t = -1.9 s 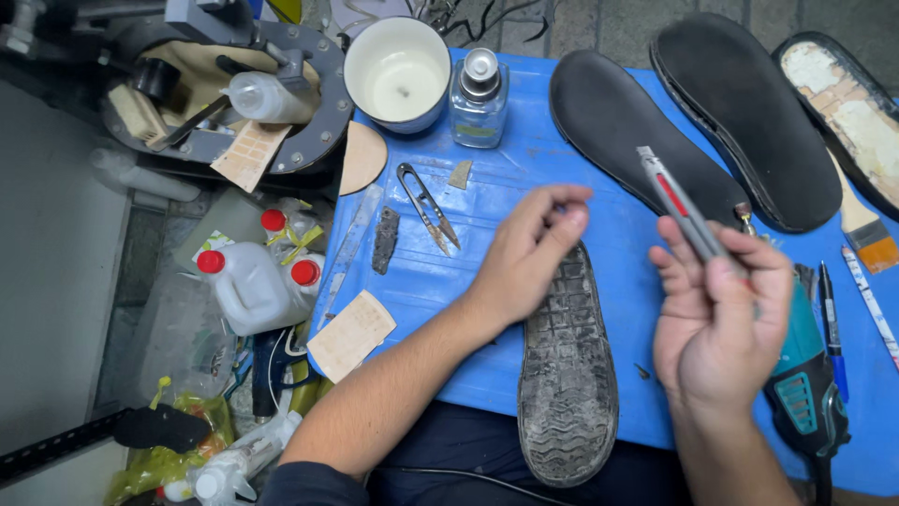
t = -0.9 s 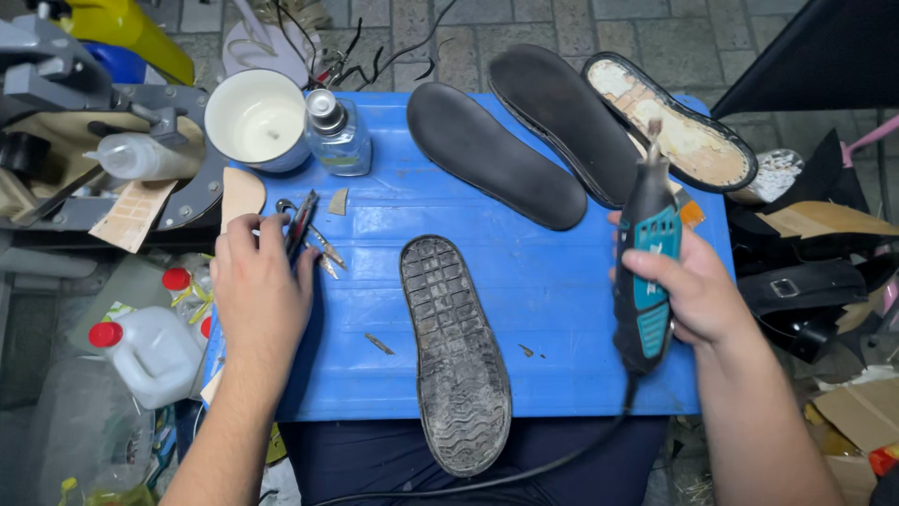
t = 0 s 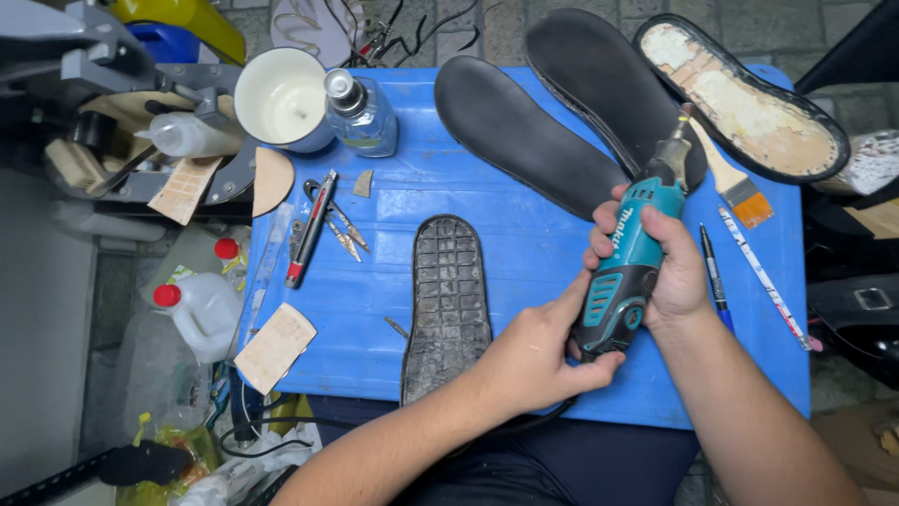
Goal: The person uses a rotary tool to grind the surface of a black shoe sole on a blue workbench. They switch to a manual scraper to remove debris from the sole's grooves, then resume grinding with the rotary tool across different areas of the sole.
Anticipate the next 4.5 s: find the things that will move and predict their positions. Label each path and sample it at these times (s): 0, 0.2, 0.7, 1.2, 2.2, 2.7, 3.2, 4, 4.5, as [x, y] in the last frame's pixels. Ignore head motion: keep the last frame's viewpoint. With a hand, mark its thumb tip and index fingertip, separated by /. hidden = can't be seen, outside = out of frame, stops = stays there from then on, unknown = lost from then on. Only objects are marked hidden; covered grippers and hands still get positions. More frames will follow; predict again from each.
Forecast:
black rubber sole with grid pattern: [448, 320] [448, 320] [450, 344] [456, 344] [400, 310] stops
teal Makita rotary tool: [632, 253] [631, 256] [574, 288] [547, 299] [538, 280] [533, 287] [531, 297] [534, 287] [534, 288]
left hand: [619, 365]/[596, 262] [616, 364]/[594, 263] [478, 295]/[407, 241] [459, 219]/[481, 197] [467, 189]/[493, 195] stops
right hand: [651, 212]/[620, 191] [652, 213]/[624, 191] [571, 264]/[555, 231] [555, 271]/[533, 240] [531, 303]/[518, 238] [529, 307]/[514, 242] [528, 314]/[511, 248] [531, 303]/[516, 240] [533, 304]/[516, 239]

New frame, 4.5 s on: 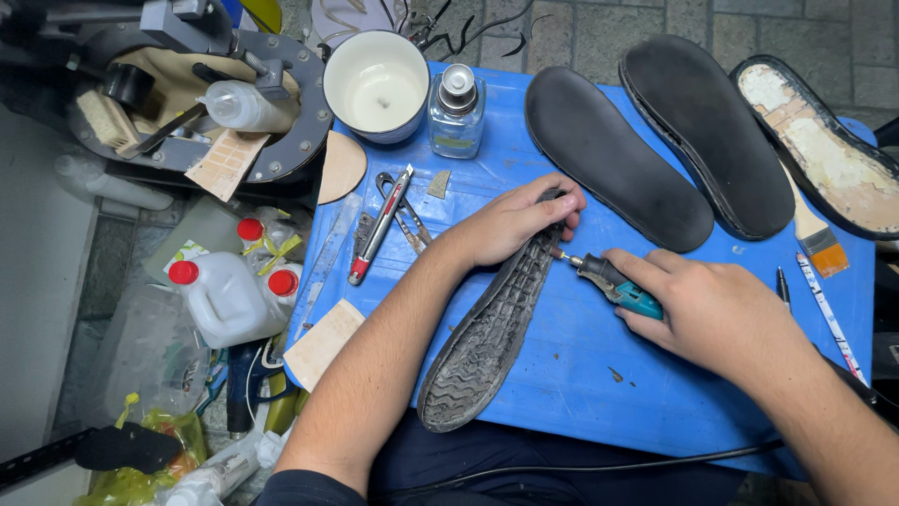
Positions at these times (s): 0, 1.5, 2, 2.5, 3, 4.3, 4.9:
teal Makita rotary tool: [649, 305] [646, 313] [648, 307] [645, 306] [639, 320] [637, 324] [636, 327]
right hand: [620, 319]/[606, 252] [617, 323]/[602, 259] [618, 319]/[609, 256] [618, 317]/[607, 258] [611, 328]/[599, 264] [605, 333]/[595, 271] [604, 336]/[589, 271]

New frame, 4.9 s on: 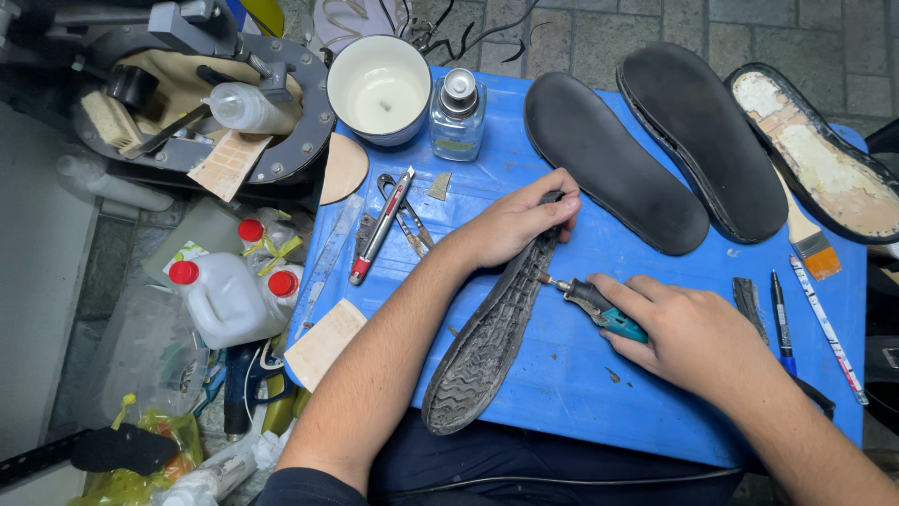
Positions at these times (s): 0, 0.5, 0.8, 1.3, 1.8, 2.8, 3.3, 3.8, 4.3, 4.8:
teal Makita rotary tool: [635, 329] [635, 328] [635, 327] [636, 328] [636, 328] [631, 339] stops
right hand: [603, 338]/[589, 274] [607, 337]/[591, 275] [603, 334]/[594, 272] [608, 337]/[592, 273] [605, 339]/[591, 275] [604, 350]/[585, 285] stops

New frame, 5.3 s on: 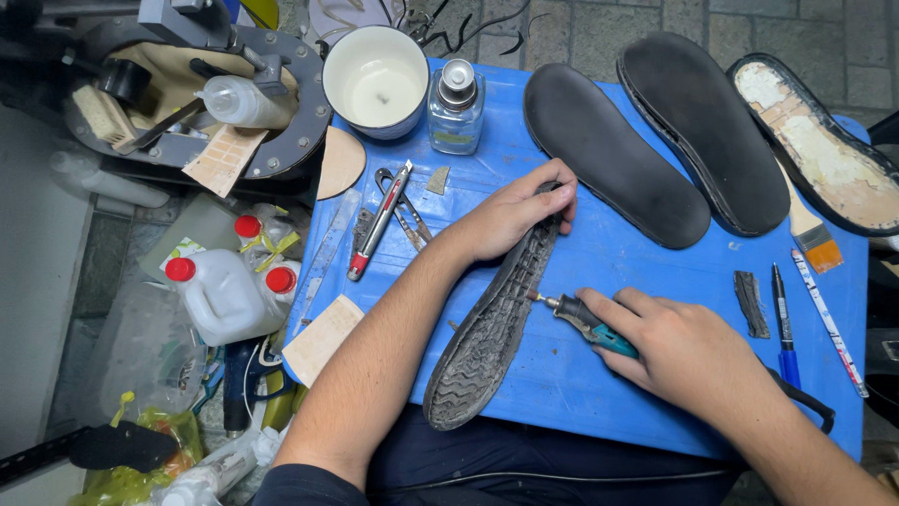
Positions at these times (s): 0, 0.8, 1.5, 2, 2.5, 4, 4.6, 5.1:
teal Makita rotary tool: [625, 346] [633, 338] [623, 352] [624, 355] [622, 359] [624, 362] [626, 363] [622, 372]
right hand: [600, 356]/[577, 291] [604, 348]/[584, 282] [598, 361]/[579, 298] [597, 361]/[579, 297] [596, 367]/[570, 303] [591, 370]/[575, 304] [589, 373]/[572, 309] [589, 379]/[566, 315]

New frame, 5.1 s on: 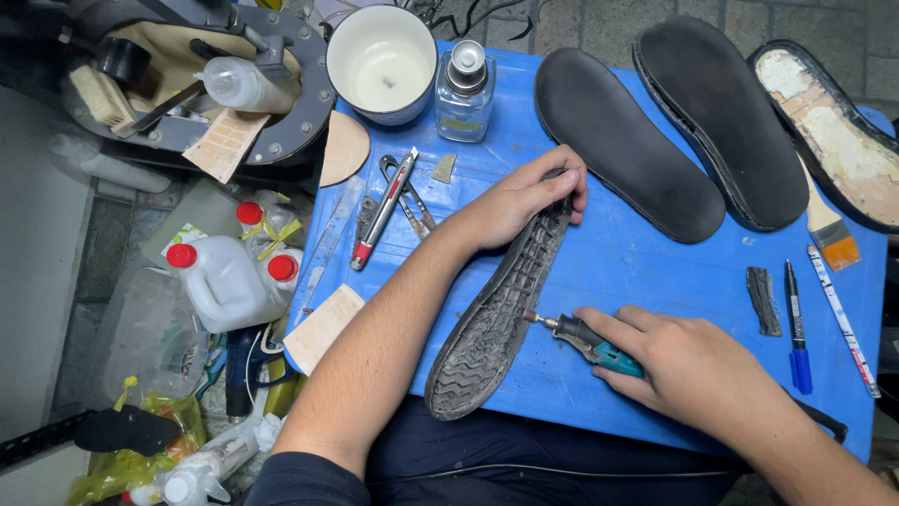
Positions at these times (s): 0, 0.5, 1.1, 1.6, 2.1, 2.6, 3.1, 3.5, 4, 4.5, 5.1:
teal Makita rotary tool: [631, 365] [663, 340] [677, 351] [681, 342] [676, 353] [673, 354] [676, 350] [673, 354] [670, 358] [670, 359] [665, 377]
left hand: [575, 171]/[581, 190] [577, 180]/[583, 194] [573, 187]/[578, 196] [577, 187]/[580, 198] [575, 188]/[580, 200] [574, 186]/[581, 199] [575, 190]/[581, 202] [574, 186]/[580, 199] [571, 180]/[580, 193] [570, 178]/[578, 191] [564, 171]/[574, 184]
right hand: [596, 371]/[574, 305] [633, 365]/[621, 290] [661, 338]/[608, 287] [658, 323]/[600, 272] [646, 331]/[590, 280] [645, 330]/[590, 279] [645, 326]/[592, 276] [643, 331]/[586, 283] [639, 337]/[580, 288] [634, 341]/[578, 294] [626, 360]/[573, 311]

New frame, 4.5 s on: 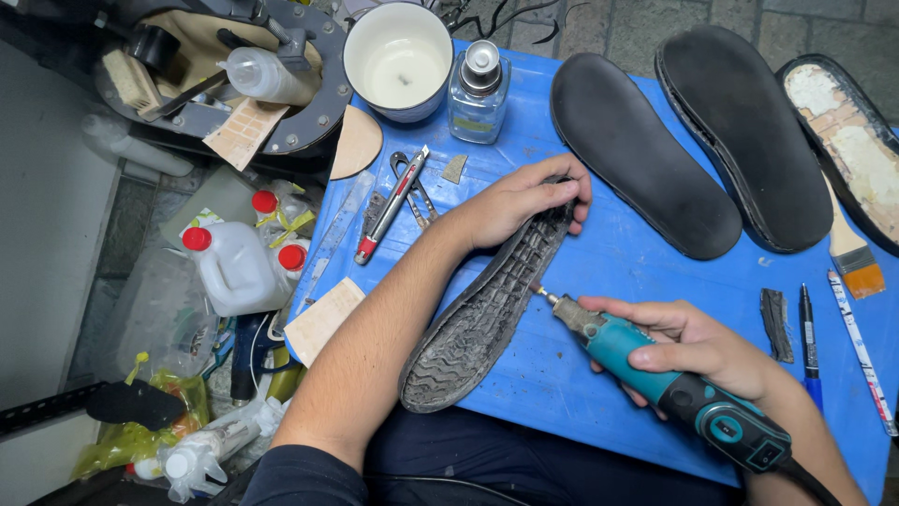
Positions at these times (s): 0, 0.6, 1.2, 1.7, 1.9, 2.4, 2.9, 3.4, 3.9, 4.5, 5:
teal Makita rotary tool: [667, 379] [661, 398] [662, 395] [660, 393] [672, 371] [682, 372] [688, 362] [680, 367] [678, 370] [675, 372] [680, 363]
left hand: [575, 187]/[585, 201] [570, 180]/[581, 193] [569, 181]/[580, 194] [571, 183]/[581, 196] [572, 187]/[581, 200] [579, 194]/[588, 207] [585, 206]/[592, 217] [584, 207]/[590, 220] [582, 207]/[590, 219] [574, 206]/[586, 214] [570, 205]/[585, 213]
right hand: [630, 358]/[579, 305] [621, 377]/[573, 322] [620, 377]/[572, 322] [622, 376]/[575, 320] [637, 340]/[590, 286] [654, 347]/[604, 292] [660, 328]/[610, 275] [651, 332]/[600, 284] [648, 335]/[597, 284] [645, 338]/[593, 288] [652, 332]/[601, 281]

